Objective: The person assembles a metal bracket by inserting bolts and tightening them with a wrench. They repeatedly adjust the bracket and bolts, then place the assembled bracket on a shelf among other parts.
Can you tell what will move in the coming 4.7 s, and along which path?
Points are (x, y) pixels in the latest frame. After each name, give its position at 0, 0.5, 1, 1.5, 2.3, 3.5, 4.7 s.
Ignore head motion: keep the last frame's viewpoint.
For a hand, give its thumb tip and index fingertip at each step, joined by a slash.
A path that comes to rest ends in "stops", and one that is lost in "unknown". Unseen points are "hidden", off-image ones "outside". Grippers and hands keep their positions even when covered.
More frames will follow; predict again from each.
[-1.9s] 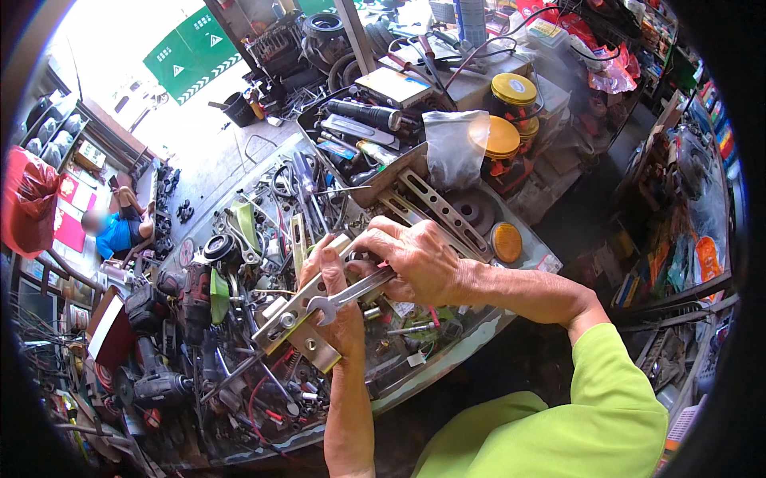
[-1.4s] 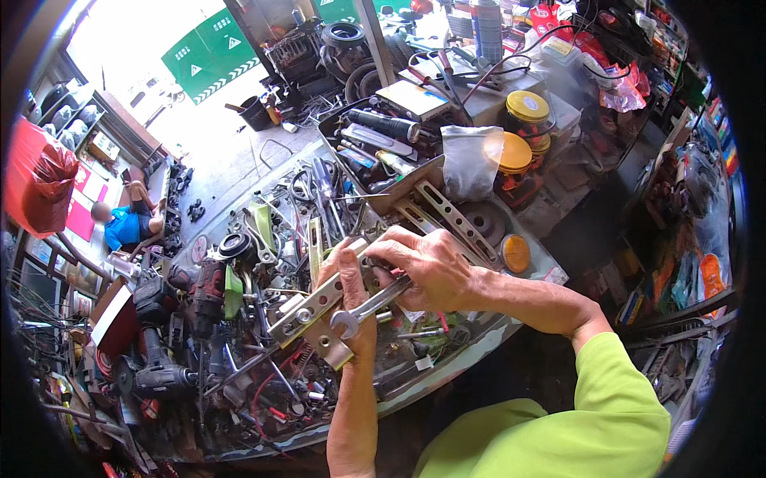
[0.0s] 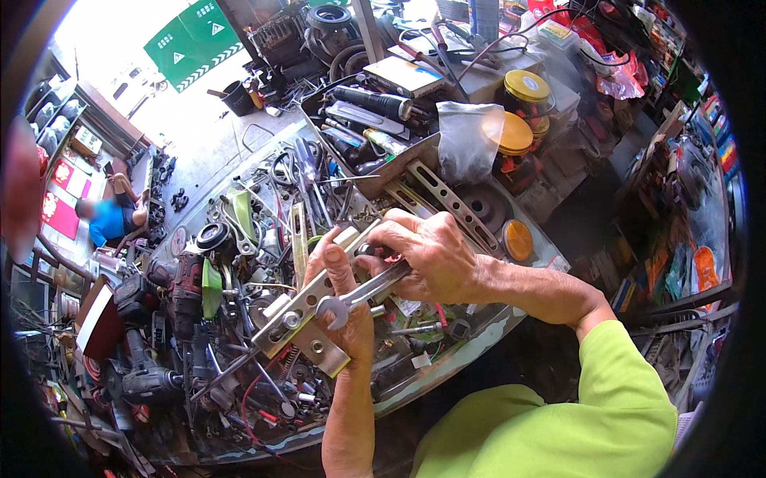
silver open-end wrench: (373, 287) (377, 298) (372, 284) (375, 291) (383, 298) stops

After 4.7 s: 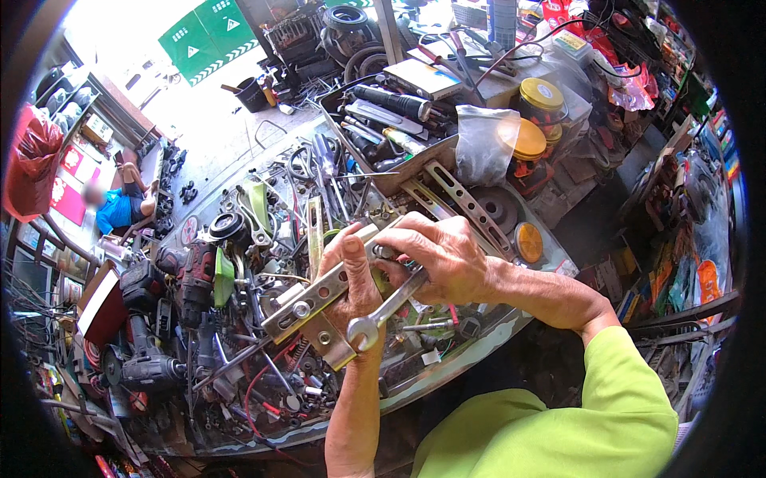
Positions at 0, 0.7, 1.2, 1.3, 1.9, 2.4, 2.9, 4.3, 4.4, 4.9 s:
silver open-end wrench: (399, 298) (396, 287) (396, 283) (398, 295) (402, 300) (399, 303) (403, 301) (398, 298) (400, 290) (401, 281)
small silver hex bolt: (382, 251) (383, 250) (383, 250) (383, 253) (381, 250) (375, 253) (377, 252) (369, 250) (372, 245) (380, 235)
left hand: (349, 238)/(358, 232) (351, 237)/(362, 233) (349, 239)/(363, 234) (346, 240)/(358, 234) (348, 239)/(357, 233) (346, 239)/(355, 233) (347, 239)/(356, 233) (348, 240)/(342, 227) (351, 241)/(341, 226) (363, 251)/(339, 225)
right hand: (394, 277)/(381, 236) (391, 267)/(388, 233) (389, 269)/(388, 233) (389, 270)/(384, 237) (391, 273)/(384, 237) (393, 285)/(373, 238) (391, 283)/(378, 238) (396, 270)/(367, 230) (396, 264)/(369, 226) (397, 261)/(381, 217)

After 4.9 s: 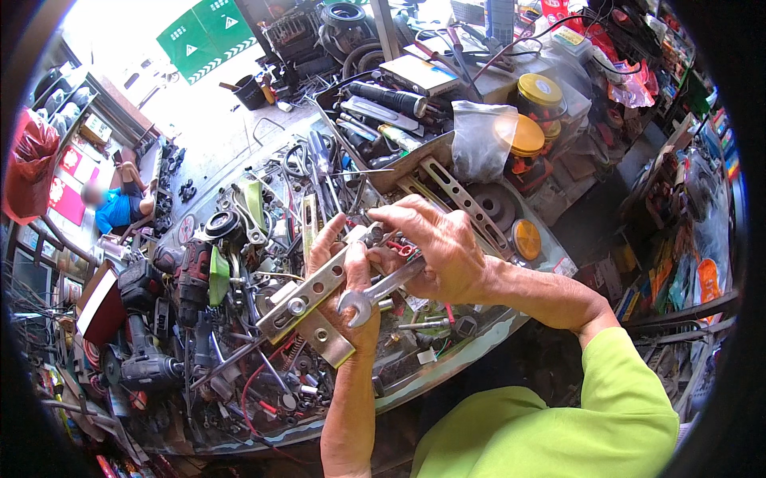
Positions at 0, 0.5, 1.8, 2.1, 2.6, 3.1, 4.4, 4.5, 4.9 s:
silver open-end wrench: (395, 280) (398, 279) (396, 270) (393, 277) (402, 277) (405, 269) (430, 269) (431, 266) (420, 213)
long perforated metal bar with bolted tab: (318, 286) (320, 286) (325, 283) (318, 285) (319, 284) (331, 286) (354, 299) (350, 301) (325, 289)
small silver hex bolt: (373, 233) (373, 232) (376, 231) (370, 237) (372, 238) (369, 230) (384, 245) (378, 242) (379, 226)
left hand: (357, 249)/(333, 223) (363, 247)/(337, 221) (365, 245)/(346, 227) (358, 246)/(344, 228) (357, 246)/(346, 228) (360, 246)/(341, 225) (366, 258)/(330, 237) (362, 258)/(325, 237) (348, 249)/(330, 228)
right hand: (391, 259)/(375, 215) (389, 258)/(376, 213) (386, 248)/(378, 214) (383, 258)/(375, 222) (387, 255)/(381, 227) (386, 253)/(383, 221) (396, 262)/(387, 227) (395, 247)/(392, 215) (397, 218)/(406, 200)

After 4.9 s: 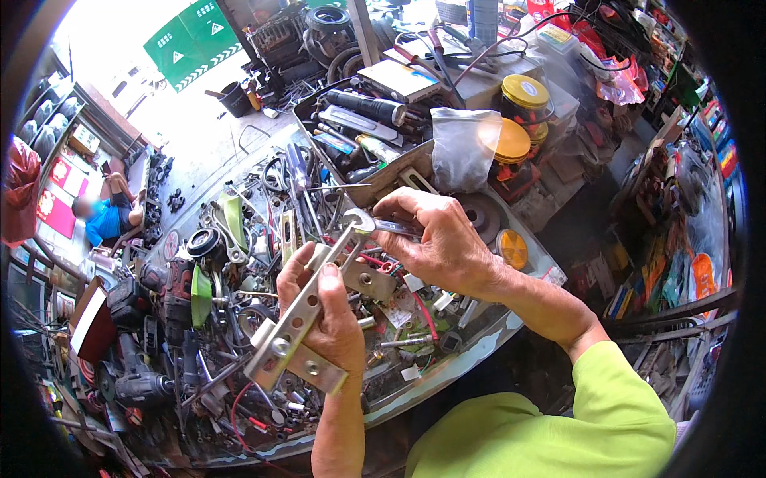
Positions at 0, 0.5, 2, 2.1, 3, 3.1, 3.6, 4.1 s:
silver open-end wrench: (399, 229) (399, 227) (400, 302) (401, 303) (400, 302) (398, 303) (396, 303) (390, 316)
long perforated metal bar with bolted tab: (304, 311) (329, 285) (345, 320) (345, 320) (359, 321) (361, 319) (359, 319) (354, 315)
short bent metal tab with holes: (366, 280) (382, 306) (383, 261) stops
small silver hex bolt: (357, 245) (376, 261) hidden hidden hidden hidden hidden hidden
left hand: (326, 270)/(307, 247) (365, 264)/(361, 244) (310, 290)/(334, 275) (313, 291)/(329, 269) (338, 291)/(321, 254) (342, 294)/(322, 253) (341, 296)/(323, 255) (345, 299)/(312, 262)
right hand: (375, 236)/(385, 216) (366, 238)/(371, 266) (367, 289)/(360, 310) (367, 289)/(360, 310) (366, 283)/(387, 321) (363, 284)/(388, 325) (363, 282)/(386, 324) (360, 287)/(385, 338)

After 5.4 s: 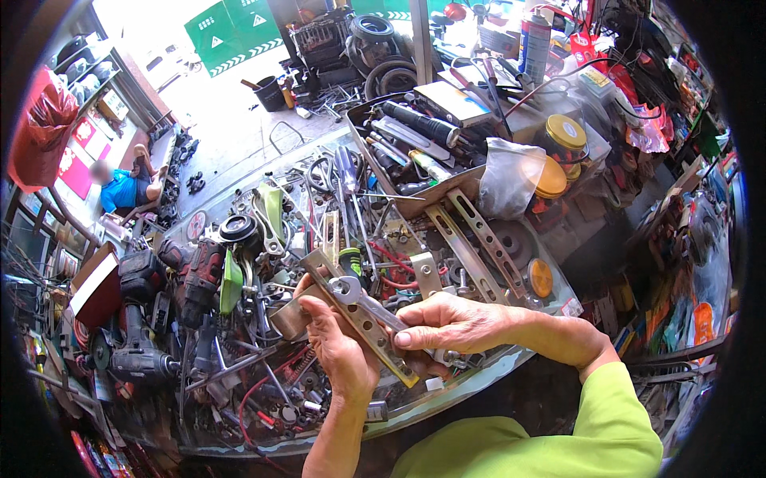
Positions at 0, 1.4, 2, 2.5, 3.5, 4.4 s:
silver open-end wrench: (390, 321) (396, 304) (468, 286) (488, 229) (385, 317) (400, 336)
long perforated metal bar with bolted tab: (363, 323) (363, 328) (412, 356) (395, 330) (351, 330) (359, 339)
left hand: (302, 301)/(316, 273) (301, 302)/(358, 301) (403, 311)/(444, 314) (358, 285)/(400, 274) (308, 301)/(328, 275) (325, 305)/(366, 310)
right hand: (398, 337)/(393, 354) (404, 312)/(417, 299) (449, 249)/(491, 244) (505, 173)/(493, 227) (407, 330)/(401, 328) (416, 356)/(413, 358)

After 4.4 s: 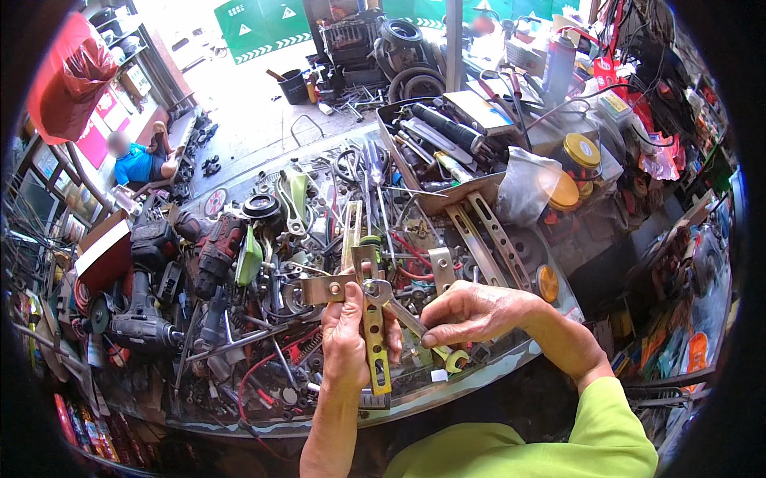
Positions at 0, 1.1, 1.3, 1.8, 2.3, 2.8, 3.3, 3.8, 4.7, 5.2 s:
silver open-end wrench: (413, 324) (424, 305) (429, 322) (374, 330) (398, 299) (469, 224) (445, 266) (417, 309) (393, 277) (402, 346)
long perforated metal bar with bolted tab: (373, 323) (394, 339) (397, 333) (380, 310) (376, 321) (416, 340) (388, 341) (387, 321) (408, 341) (400, 331)
left hand: (344, 286)/(382, 295) (396, 296)/(415, 309) (396, 294)/(410, 281) (367, 281)/(389, 288) (338, 275)/(375, 283) (416, 285)/(433, 307) (410, 276)/(428, 289) (363, 272)/(390, 284) (418, 297)/(430, 317) (390, 281)/(413, 292)
right hand: (427, 345)/(423, 348) (464, 315)/(457, 290) (458, 360)/(449, 326) (388, 386)/(380, 362) (435, 333)/(417, 320) (475, 193)/(482, 178) (369, 344)/(338, 332) (460, 349)/(437, 346) (384, 258)/(371, 238) (417, 407)/(384, 390)

